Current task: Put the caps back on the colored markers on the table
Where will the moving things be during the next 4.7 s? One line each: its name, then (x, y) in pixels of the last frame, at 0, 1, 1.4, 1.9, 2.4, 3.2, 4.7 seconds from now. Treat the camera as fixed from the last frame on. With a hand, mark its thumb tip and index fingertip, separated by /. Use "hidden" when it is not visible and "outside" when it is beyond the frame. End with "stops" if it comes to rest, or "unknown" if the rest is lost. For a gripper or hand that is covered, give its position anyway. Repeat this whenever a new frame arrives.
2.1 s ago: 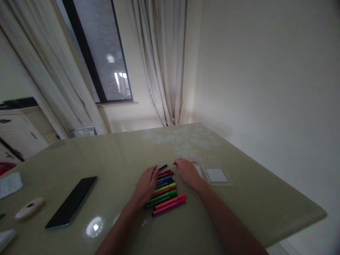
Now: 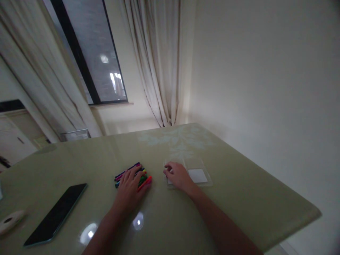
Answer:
pink marker: hidden (152, 184) (167, 170) (167, 173) (165, 175) (166, 177) (162, 181)
orange marker: (143, 185) (139, 187) (137, 188) (137, 188) (137, 188) (143, 185) (153, 184)
left hand: (149, 183)/(146, 176) (149, 173)/(149, 173) (158, 181)/(160, 175) (164, 193)/(170, 187) (163, 191)/(170, 189) (146, 182)/(146, 185) (157, 173)/(156, 173)
right hand: (165, 171)/(164, 168) (152, 177)/(154, 176) (166, 165)/(168, 162) (168, 168)/(169, 165) (166, 172)/(166, 173) (166, 172)/(166, 174) (155, 178)/(154, 174)

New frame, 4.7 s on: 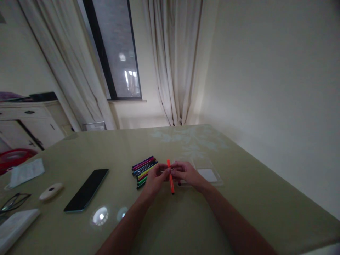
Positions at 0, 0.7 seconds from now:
orange marker: (171, 176) (182, 171)
left hand: (171, 168)/(169, 168) (181, 187)/(184, 179)
right hand: (170, 172)/(168, 169) (182, 169)/(179, 167)

